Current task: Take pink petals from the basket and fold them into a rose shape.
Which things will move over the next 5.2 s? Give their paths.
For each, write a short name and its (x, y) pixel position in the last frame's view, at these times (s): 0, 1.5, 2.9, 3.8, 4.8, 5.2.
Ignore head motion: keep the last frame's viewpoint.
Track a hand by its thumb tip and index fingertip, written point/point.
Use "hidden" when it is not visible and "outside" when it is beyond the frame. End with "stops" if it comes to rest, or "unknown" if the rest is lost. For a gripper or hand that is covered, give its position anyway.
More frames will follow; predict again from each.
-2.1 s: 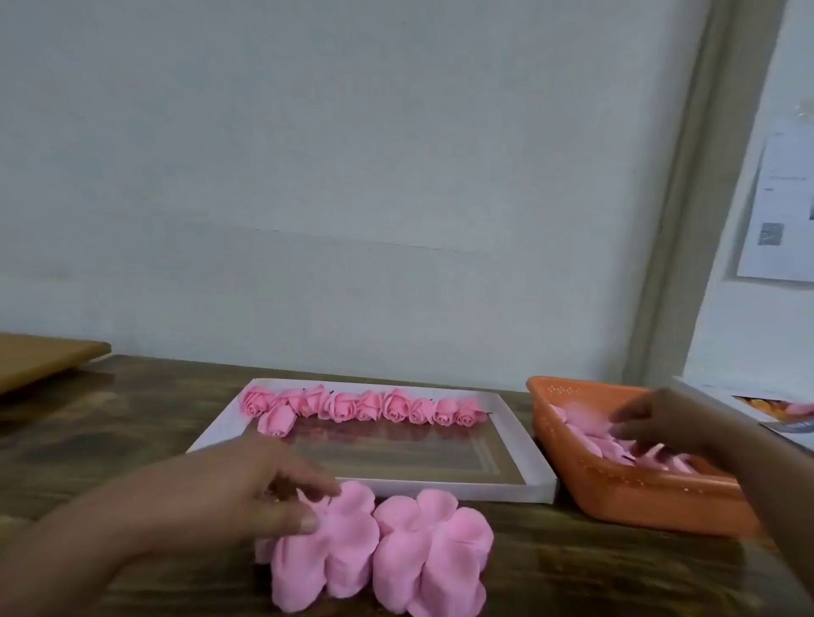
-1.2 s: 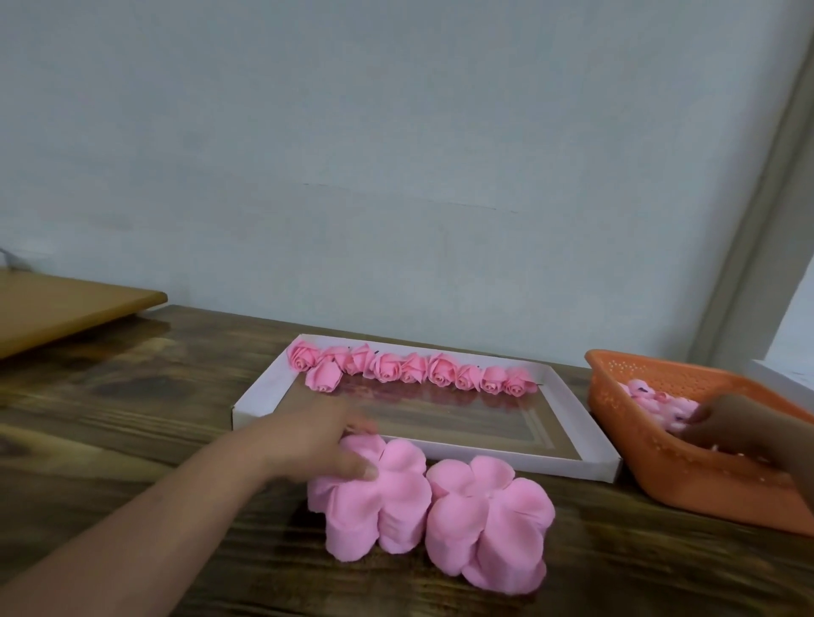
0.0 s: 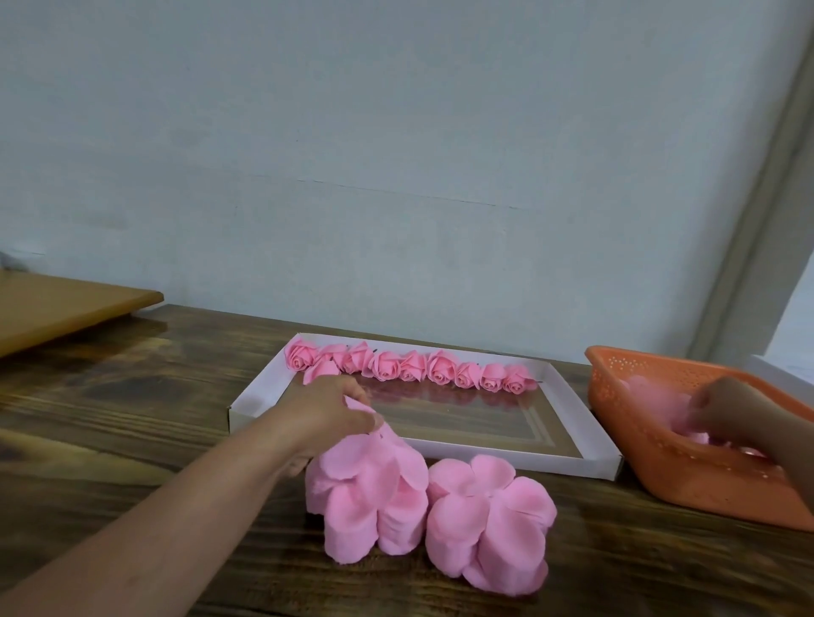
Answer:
pink rose bud on a short stem: hidden (495, 367) (463, 410) (453, 421) (466, 404) (457, 410)
pink five-lobed petal sheet: (371, 455) (439, 407) (444, 432) (440, 442) (459, 450) (456, 449)
left hand: (385, 416)/(369, 409) (416, 381)/(439, 369) (427, 395)/(445, 385) (437, 401)/(461, 391) (457, 423)/(472, 383) (456, 420)/(468, 399)
right hand: (690, 425)/(691, 430) (487, 385)/(479, 364) (461, 419)/(451, 394) (447, 429)/(451, 420) (459, 411)/(460, 408) (461, 415)/(464, 414)

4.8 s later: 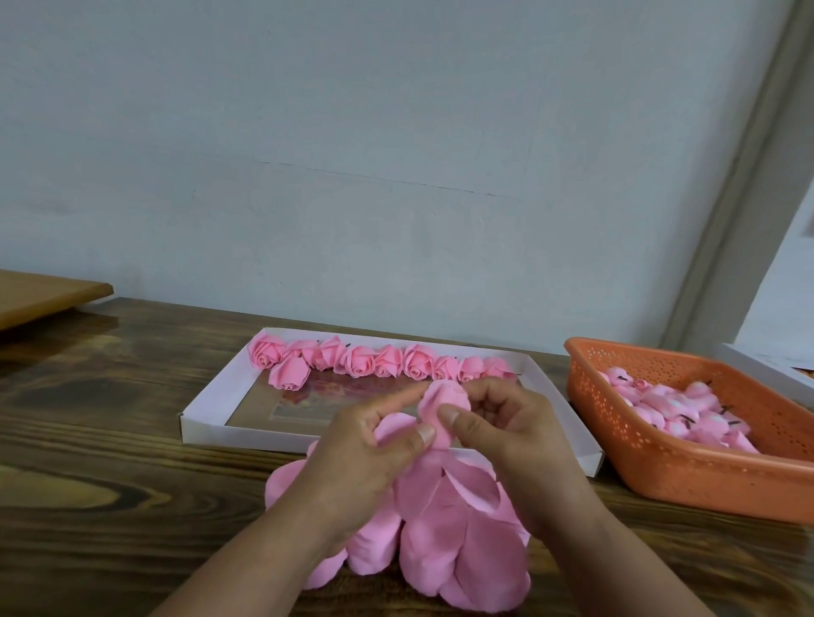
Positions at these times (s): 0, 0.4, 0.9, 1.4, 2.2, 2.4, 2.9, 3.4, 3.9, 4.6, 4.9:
pink rose bud on a short stem: (443, 407) (432, 414) (435, 411) (439, 418) (440, 436) (446, 422) (433, 430) (437, 433) stops
pink five-lobed petal sheet: (435, 458) (432, 458) (434, 457) (423, 454) (431, 464) (434, 444) (417, 457) (432, 464) stops
left hand: (433, 428)/(449, 383) (432, 425)/(445, 400) (427, 421)/(448, 399) (415, 434)/(432, 451) (397, 402)/(428, 423) (408, 419)/(430, 427) (395, 400)/(386, 436) (419, 407)/(437, 446) (438, 441)/(470, 430) (437, 441)/(458, 440) (429, 447)/(454, 441)
right hand: (435, 415)/(436, 412) (437, 420)/(440, 421) (432, 420)/(429, 417) (441, 427)/(441, 430) (437, 437)/(430, 437) (445, 421)/(440, 424) (431, 430)/(426, 431) (432, 423)/(424, 428) (440, 426)/(449, 430) (429, 410)/(443, 436) (445, 422)/(452, 441)

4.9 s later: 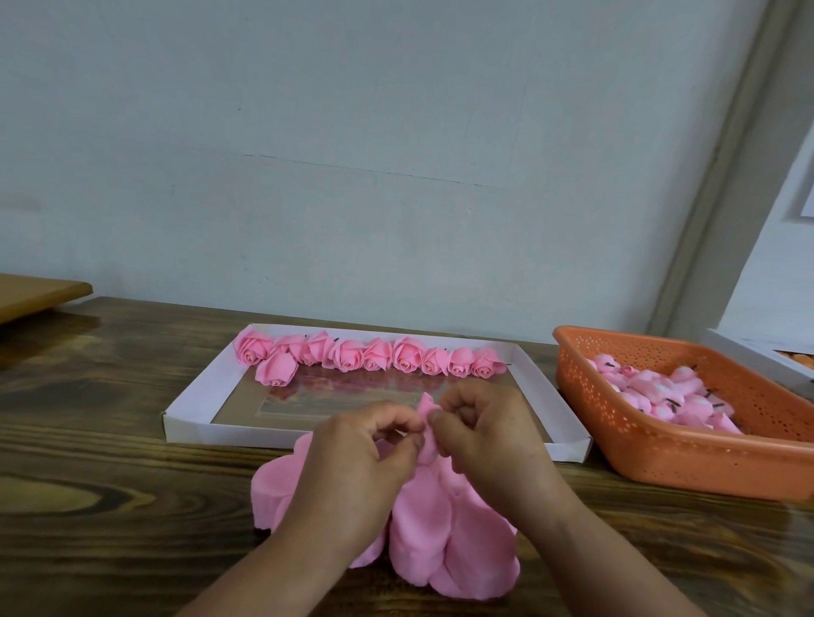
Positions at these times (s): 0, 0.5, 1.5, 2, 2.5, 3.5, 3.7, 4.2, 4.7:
pink rose bud on a short stem: (427, 422) (444, 405) (431, 412) (419, 413) (418, 416) (416, 434) (401, 411) (391, 407) (418, 426)
pink five-lobed petal sheet: (426, 458) (432, 446) (430, 439) (418, 440) (411, 449) (418, 462) (405, 447) (401, 422) (423, 430)
left hand: (417, 438)/(441, 431) (405, 402)/(411, 390) (451, 446)/(445, 382) (401, 396)/(433, 379) (387, 385)/(432, 400) (424, 427)/(451, 427) (403, 404)/(423, 399) (395, 397)/(414, 393) (422, 417)/(440, 408)
right hand: (433, 412)/(440, 432) (462, 389)/(461, 409) (444, 391)/(444, 409) (426, 400)/(436, 430) (425, 400)/(432, 423) (421, 415)/(425, 422) (419, 407)/(429, 390) (399, 440)/(382, 433) (419, 435)/(410, 430)

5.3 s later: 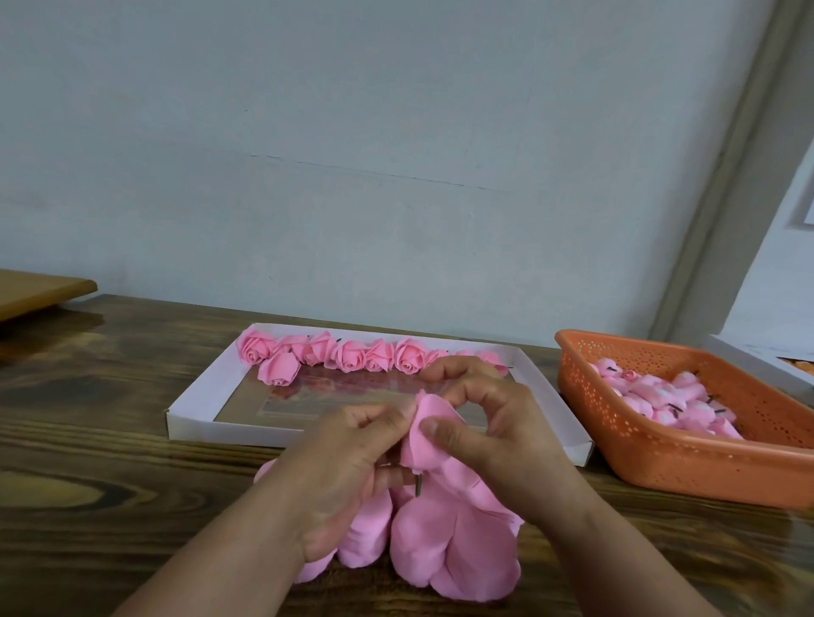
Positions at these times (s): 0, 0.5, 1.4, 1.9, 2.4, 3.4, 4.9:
pink rose bud on a short stem: (426, 431) (427, 427) (442, 436) (404, 389) (398, 386) (403, 394) (427, 418)
pink five-lobed petal sheet: (429, 436) (432, 440) (442, 447) (405, 430) (399, 426) (406, 406) (427, 421)
left hand: (419, 401)/(449, 422) (417, 408)/(448, 408) (439, 425)/(442, 431) (398, 386)/(415, 383) (403, 383)/(419, 377) (409, 401)/(407, 401) (423, 421)/(442, 404)
right hand: (418, 428)/(435, 431) (428, 417)/(444, 414) (439, 392)/(440, 413) (472, 414)/(455, 381) (413, 457)/(400, 387) (398, 433)/(387, 421) (437, 382)/(439, 400)

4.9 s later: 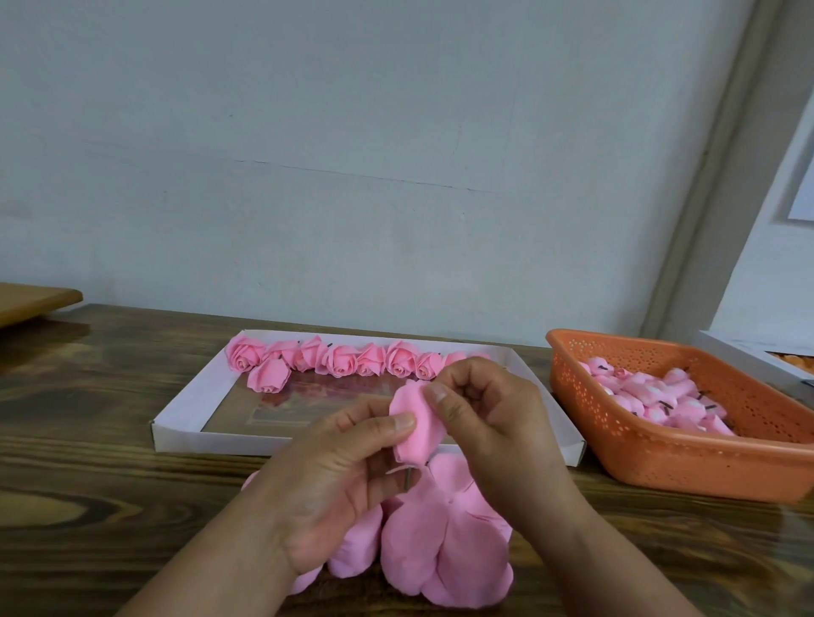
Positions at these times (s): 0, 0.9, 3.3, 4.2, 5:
pink rose bud on a short stem: (415, 424) (410, 426) (352, 413) (336, 402) (356, 415)
pink five-lobed petal sheet: (415, 426) (410, 428) (352, 416) (336, 402) (357, 418)
left hand: (410, 427)/(430, 408) (408, 434)/(437, 410) (441, 330)/(464, 390) (409, 385)/(434, 402) (415, 392)/(408, 459)
right hand: (424, 387)/(426, 405) (428, 417)/(424, 409) (433, 389)/(432, 389) (344, 456)/(349, 458) (413, 410)/(415, 386)

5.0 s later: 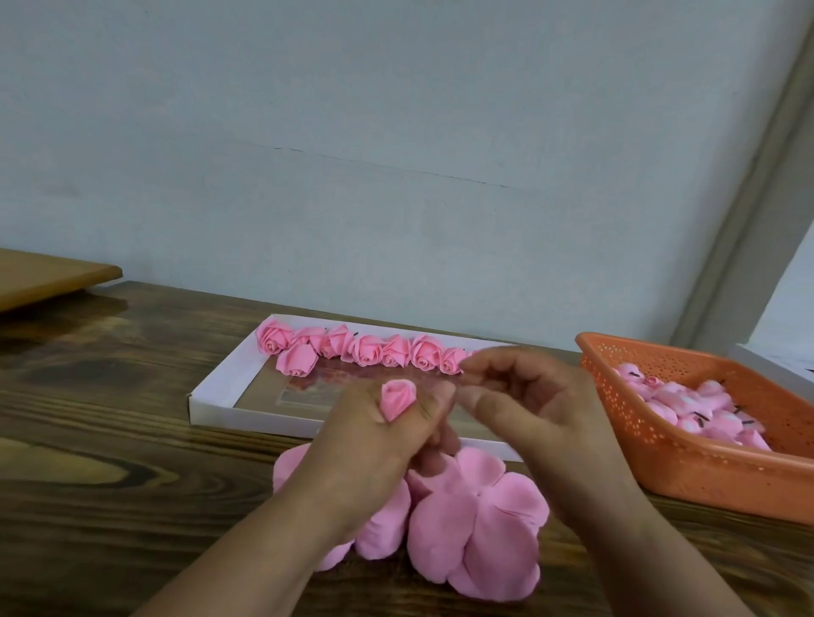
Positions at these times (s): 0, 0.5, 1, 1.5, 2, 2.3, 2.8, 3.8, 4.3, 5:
pink rose bud on a short stem: (397, 399) (442, 430) (459, 449) (500, 397) (525, 383) (520, 386) (520, 387) (515, 389) stops
pink five-lobed petal sheet: (397, 402) (442, 432) (459, 449) (500, 397) (522, 386) (517, 389) (517, 390) (513, 391) stops
pink five-lobed petal sheet: (343, 481) (343, 481) (343, 481) (343, 481) (343, 481) (343, 481) (357, 487) (357, 478) (356, 469) (395, 448)
left hand: (456, 381)/(447, 446) (497, 458)/(498, 371) (530, 483)/(542, 426) (548, 461)/(542, 444) (366, 431)/(382, 434) (377, 441)/(394, 440) (380, 439)/(376, 442) (367, 413)/(366, 427) (371, 399)/(379, 414) (395, 368)/(389, 392)
right hand: (452, 398)/(456, 375) (446, 469)/(430, 384) (445, 462)/(437, 436) (491, 397)/(484, 403) (533, 368)/(530, 379) (527, 370)/(528, 379) (527, 370)/(527, 380) (523, 371)/(522, 380) stops

